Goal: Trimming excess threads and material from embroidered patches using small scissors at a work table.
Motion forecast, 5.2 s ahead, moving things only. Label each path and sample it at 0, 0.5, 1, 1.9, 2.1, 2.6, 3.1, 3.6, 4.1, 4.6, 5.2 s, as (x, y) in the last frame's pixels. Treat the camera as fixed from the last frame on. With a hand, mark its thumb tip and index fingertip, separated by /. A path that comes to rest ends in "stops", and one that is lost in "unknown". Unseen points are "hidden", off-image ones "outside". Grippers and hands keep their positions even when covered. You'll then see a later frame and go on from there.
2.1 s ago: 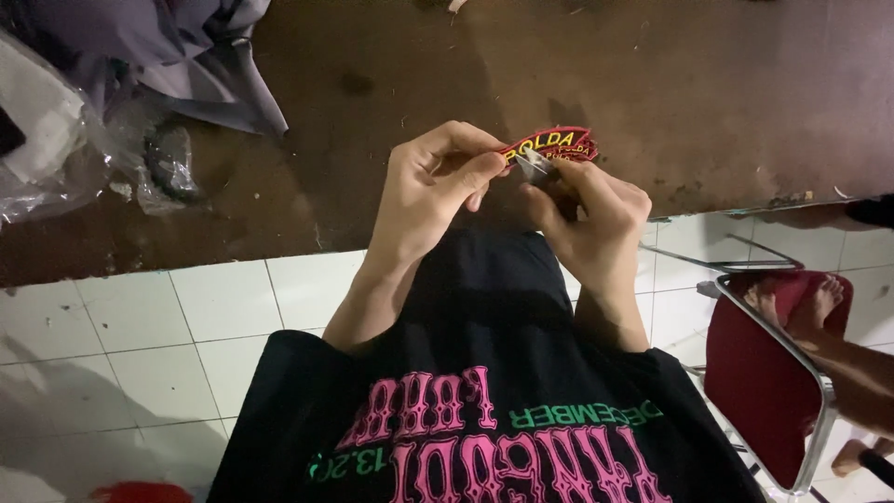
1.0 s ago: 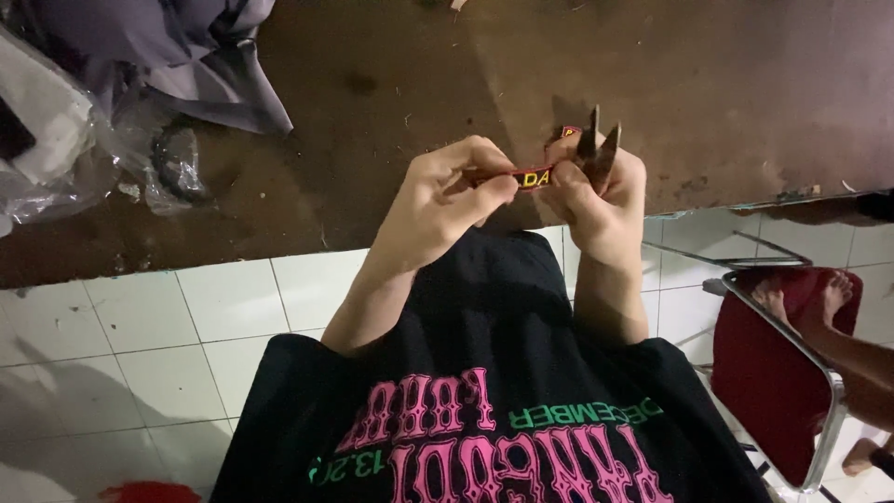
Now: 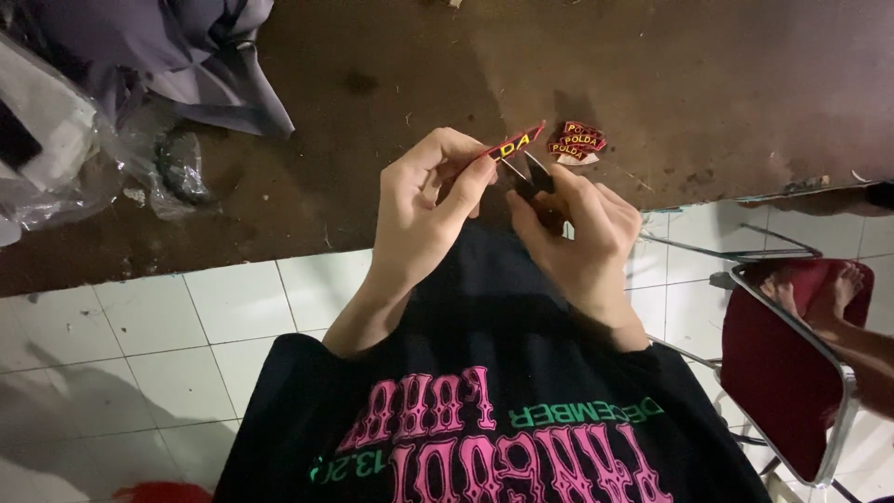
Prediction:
small metal thread snips: (535, 182) (523, 174) (514, 166) (521, 168) (524, 171) (573, 149) (578, 133) (613, 127) (659, 107) (602, 96) outside
curved red POLDA patch: (500, 151) (491, 148) (492, 142) (497, 140) (499, 141) (506, 151) (502, 148) (530, 138) (592, 99) (576, 147) (576, 147)
left hand: (491, 166)/(497, 162) (479, 157)/(485, 156) (482, 153)/(488, 149) (487, 150)/(495, 143) (486, 153)/(494, 146) (496, 158)/(503, 157) (482, 145)/(491, 144) (443, 107)/(462, 129) (466, 119)/(477, 126) (429, 133)/(441, 126) (411, 107)/(424, 109)
right hand: (516, 191)/(543, 173) (501, 188)/(532, 167) (501, 173)/(513, 156) (509, 176)/(525, 160) (507, 180)/(523, 162) (521, 161)/(532, 146) (541, 153)/(538, 151) (574, 139)/(569, 135) (628, 109)/(630, 111) (581, 100)/(591, 104) (485, 15)/outside

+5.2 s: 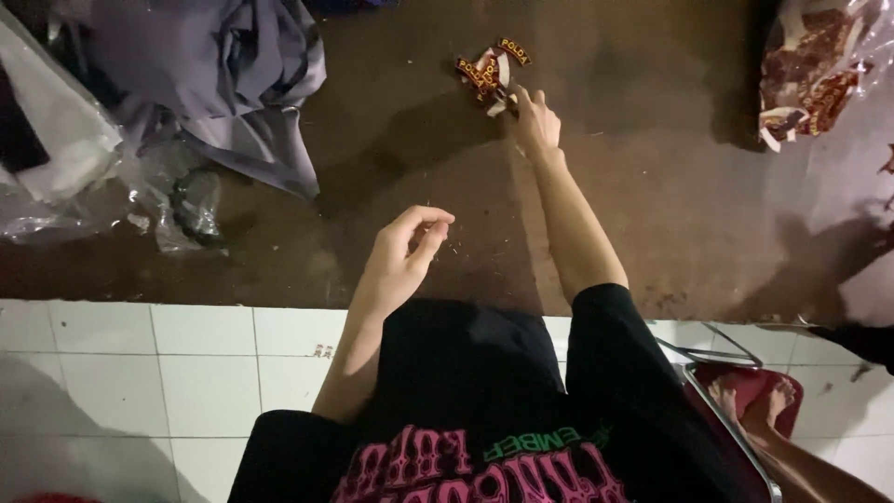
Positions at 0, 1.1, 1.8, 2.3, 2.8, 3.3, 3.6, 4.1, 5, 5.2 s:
small metal thread snips: (513, 101) (578, 271) (635, 330) (563, 320) (555, 314) (558, 319) (613, 302) (552, 319) (539, 315) (540, 302)
curved red POLDA patch: hidden (511, 281) (549, 287) (554, 303) (552, 306) (556, 305) (552, 303) (552, 312) (535, 312) (551, 301)
left hand: (444, 227)/(454, 225) (506, 282)/(512, 280) (510, 306)/(514, 307) (520, 313)/(524, 312) (519, 318)/(527, 317) (513, 310)/(523, 314) (521, 321)/(533, 327) (522, 319)/(530, 314) (521, 327)/(526, 324) (518, 318)/(525, 315)
right hand: (508, 115)/(512, 85) (523, 271)/(532, 247) (581, 316)/(626, 276) (533, 320)/(565, 303) (536, 324)/(556, 308) (535, 325)/(556, 313) (584, 296)/(584, 291) (522, 322)/(560, 310) (529, 330)/(528, 309) (521, 312)/(552, 298)

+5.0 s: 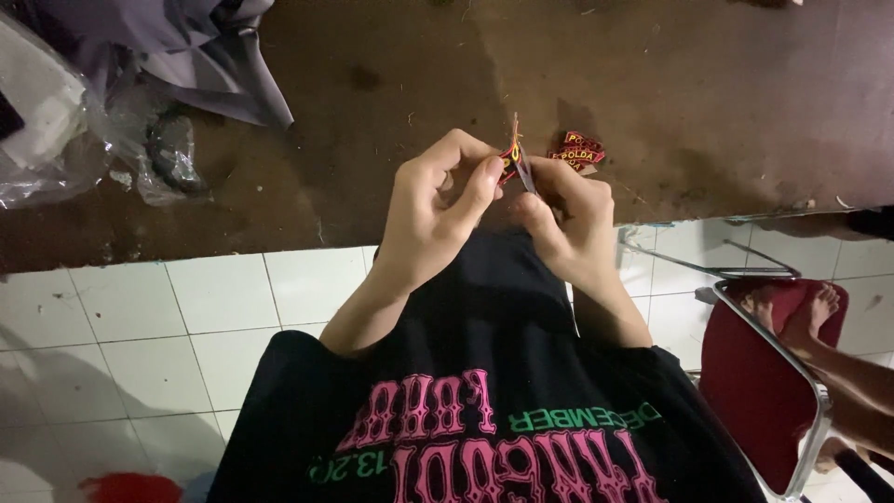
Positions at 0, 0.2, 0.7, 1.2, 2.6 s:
small metal thread snips: (527, 176) (528, 169) (531, 172) (560, 163) (533, 164)
curved red POLDA patch: (513, 151) (531, 138) (536, 141) (532, 138) (517, 153)
right hand: (516, 192)/(515, 175) (509, 184)/(540, 160) (511, 191)/(537, 160) (546, 175)/(554, 165) (548, 174)/(514, 167)

